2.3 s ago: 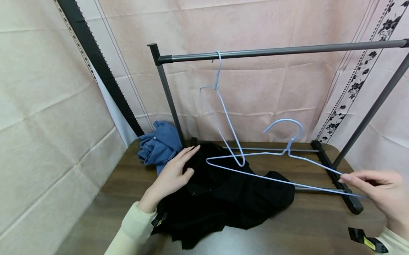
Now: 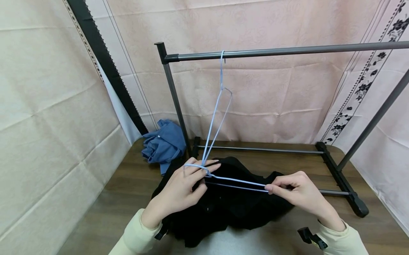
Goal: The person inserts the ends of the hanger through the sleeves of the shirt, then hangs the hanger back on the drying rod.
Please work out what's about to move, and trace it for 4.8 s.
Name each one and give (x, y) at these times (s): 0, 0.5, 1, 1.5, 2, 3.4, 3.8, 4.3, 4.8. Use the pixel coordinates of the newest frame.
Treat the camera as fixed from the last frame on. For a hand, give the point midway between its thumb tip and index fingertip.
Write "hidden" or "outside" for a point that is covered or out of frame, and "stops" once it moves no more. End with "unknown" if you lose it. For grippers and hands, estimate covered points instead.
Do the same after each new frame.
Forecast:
light blue wire hanger: (210, 176) (205, 176) (210, 173) (219, 173) (221, 170) (221, 165) (220, 168) (214, 170) (207, 177)
black button-up shirt: (219, 200) (219, 201) (217, 201) (215, 201) (214, 202) (210, 203) (210, 203) (210, 202) (211, 206)
left hand: (210, 175) (215, 170) (199, 170) (180, 168) (166, 170) (177, 158) (172, 163) (184, 164) (205, 184)
right hand: (268, 191) (262, 193) (266, 192) (273, 192) (274, 191) (264, 193) (266, 194) (263, 193) (260, 197)

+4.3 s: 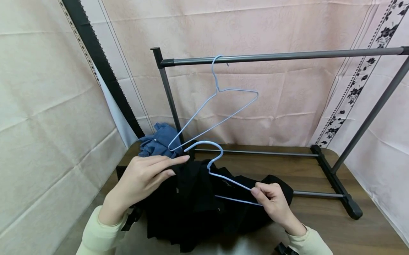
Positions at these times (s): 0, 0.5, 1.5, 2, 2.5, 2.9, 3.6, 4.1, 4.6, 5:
light blue wire hanger: (210, 172) (203, 180) (194, 179) (192, 171) (187, 166) (180, 163) (192, 171) (196, 168) (200, 170) (210, 177)
left hand: (179, 167) (200, 186) (194, 187) (192, 174) (185, 168) (180, 170) (190, 174) (196, 173) (199, 176) (204, 182)
right hand: (258, 196) (255, 199) (243, 193) (242, 191) (253, 185) (257, 186) (267, 173) (250, 184) (246, 181) (240, 182)

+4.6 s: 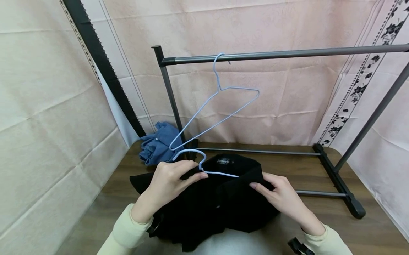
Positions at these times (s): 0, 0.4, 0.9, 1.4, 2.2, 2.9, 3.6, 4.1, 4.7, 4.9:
light blue wire hanger: (202, 170) (213, 177) (217, 176) (213, 174) (216, 176) (223, 178) (229, 175) (246, 168) (269, 162) (276, 159)
black button-up shirt: (210, 202) (214, 204) (215, 205) (214, 203) (216, 204) (218, 207) (220, 205) (224, 199) (225, 194) (227, 191)
left hand: (201, 176) (207, 182) (214, 181) (211, 177) (215, 179) (221, 181) (219, 177) (204, 170) (182, 160) (173, 159)
right hand: (248, 180) (242, 182) (230, 186) (241, 185) (255, 181) (246, 178) (248, 186) (265, 179) (282, 171) (287, 168)

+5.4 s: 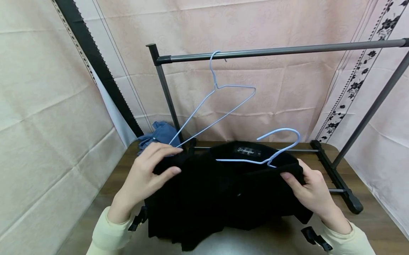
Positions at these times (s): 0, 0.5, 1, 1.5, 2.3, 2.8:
light blue wire hanger: (268, 162) (249, 174) (232, 162) (226, 159) (261, 150) (308, 134)
black button-up shirt: (225, 193) (222, 201) (219, 198) (219, 197) (237, 192) (265, 185)
left hand: (179, 161) (200, 177) (184, 170) (178, 168) (182, 160) (200, 181)
right hand: (282, 171) (267, 181) (274, 180) (284, 183) (326, 178) (374, 180)

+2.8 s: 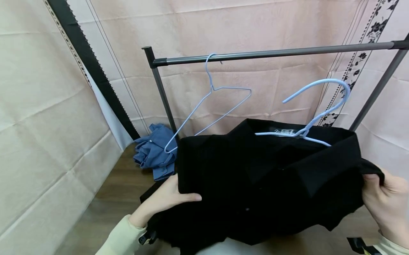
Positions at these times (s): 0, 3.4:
light blue wire hanger: (303, 134) (365, 79)
black button-up shirt: (262, 186) (324, 156)
left hand: (197, 182) (254, 138)
right hand: (368, 178) outside

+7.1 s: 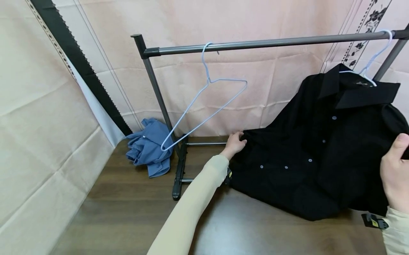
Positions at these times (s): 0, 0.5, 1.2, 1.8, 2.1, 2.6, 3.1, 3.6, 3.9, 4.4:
crumpled blue shirt: (150, 147) (150, 147) (150, 147) (150, 147) (150, 147) (150, 147) (154, 147) (153, 154) (153, 163) (154, 171)
left hand: (243, 136) (227, 131) (159, 141) (137, 134) (132, 132) (133, 126) (145, 135) (144, 144) (142, 154) (144, 159)
right hand: (407, 139) outside (311, 128) (215, 143) (183, 151) (164, 150) (165, 145) (163, 149) (161, 155) (162, 160)

